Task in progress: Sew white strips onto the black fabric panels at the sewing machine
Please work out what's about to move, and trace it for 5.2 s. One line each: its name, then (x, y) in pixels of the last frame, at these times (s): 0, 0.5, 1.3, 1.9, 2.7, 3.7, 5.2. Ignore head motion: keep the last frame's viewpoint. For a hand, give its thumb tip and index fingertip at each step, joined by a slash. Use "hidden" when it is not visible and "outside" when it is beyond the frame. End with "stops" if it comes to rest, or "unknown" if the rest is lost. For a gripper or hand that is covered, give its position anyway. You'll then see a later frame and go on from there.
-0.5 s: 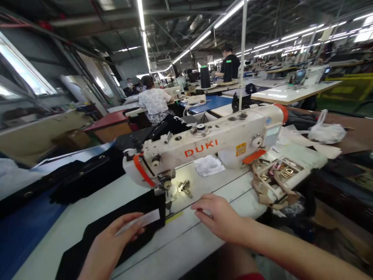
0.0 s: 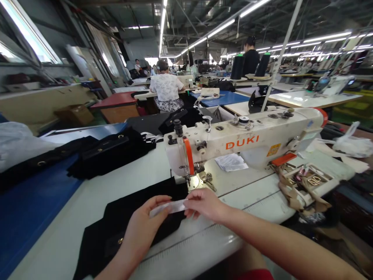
black fabric panel with gold rings: (129, 227) (132, 223) (135, 225) (134, 223) (144, 212) (145, 206) (104, 151)
white label strip: (170, 208) (171, 199) (174, 197) (174, 198) (178, 187) (179, 182) hidden
left hand: (171, 204)/(170, 200) (176, 201)/(183, 199) (178, 204)/(186, 201) (181, 208)/(186, 201) (188, 199)/(191, 187) (188, 192)/(188, 182) (106, 159)/(99, 147)
right hand: (178, 203)/(182, 208) (190, 194)/(187, 198) (193, 215)/(188, 214) (192, 201)/(191, 200) (194, 189)/(194, 189) (195, 189)/(195, 190) (196, 200)/(191, 205)

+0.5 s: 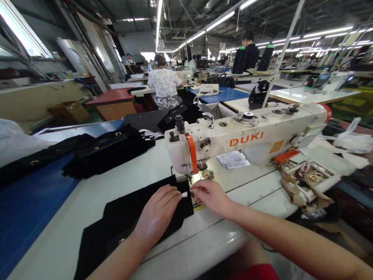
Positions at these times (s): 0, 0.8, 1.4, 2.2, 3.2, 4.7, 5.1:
black fabric panel with gold rings: (133, 224) (137, 225) (135, 223) (146, 211) (146, 205) (101, 149) (102, 147)
white label strip: (173, 198) (175, 196) (176, 197) (180, 185) (180, 180) hidden hidden
left hand: (178, 200)/(185, 198) (180, 203)/(188, 200) (183, 206)/(188, 199) (190, 197)/(193, 185) (189, 190)/(189, 180) (104, 158)/(95, 145) unknown
right hand: (192, 192)/(190, 196) (196, 214)/(191, 212) (194, 199)/(193, 199) (196, 187)/(196, 188) (196, 187)/(197, 189) (199, 198)/(193, 203) (198, 206)/(193, 206)

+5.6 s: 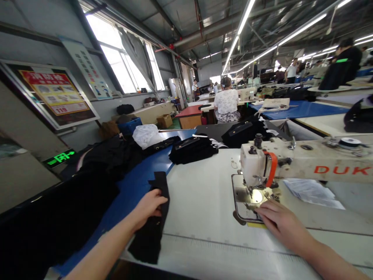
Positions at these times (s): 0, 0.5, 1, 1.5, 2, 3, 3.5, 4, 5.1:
black fabric panel with gold rings: (152, 218) (201, 202) (191, 180) (204, 212) (208, 203) stops
white label strip: hidden hidden hidden hidden (308, 185) (268, 216) (239, 207) (238, 198) (240, 199)
left hand: (168, 198)/(166, 198) (182, 203)/(198, 198) (187, 190)/(194, 187) (225, 222)/(227, 207) (234, 214)/(237, 197) (256, 216)/(252, 205) (236, 204)/(237, 203) (242, 203)/(247, 203) (243, 204)/(249, 206)
right hand: (261, 214)/(254, 213) (261, 210)/(256, 212) (261, 209)/(257, 213) (263, 207)/(257, 208) (319, 196)/(318, 199) (277, 216)/(272, 217) (248, 206)/(249, 206) (246, 198)/(246, 200) (256, 217)/(252, 215)

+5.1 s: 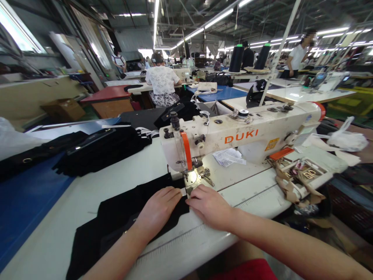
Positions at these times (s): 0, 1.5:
black fabric panel with gold rings: (129, 223) (135, 215)
left hand: (176, 199)/(183, 196) (185, 201)/(187, 188)
right hand: (189, 206)/(186, 205) (191, 189)/(191, 190)

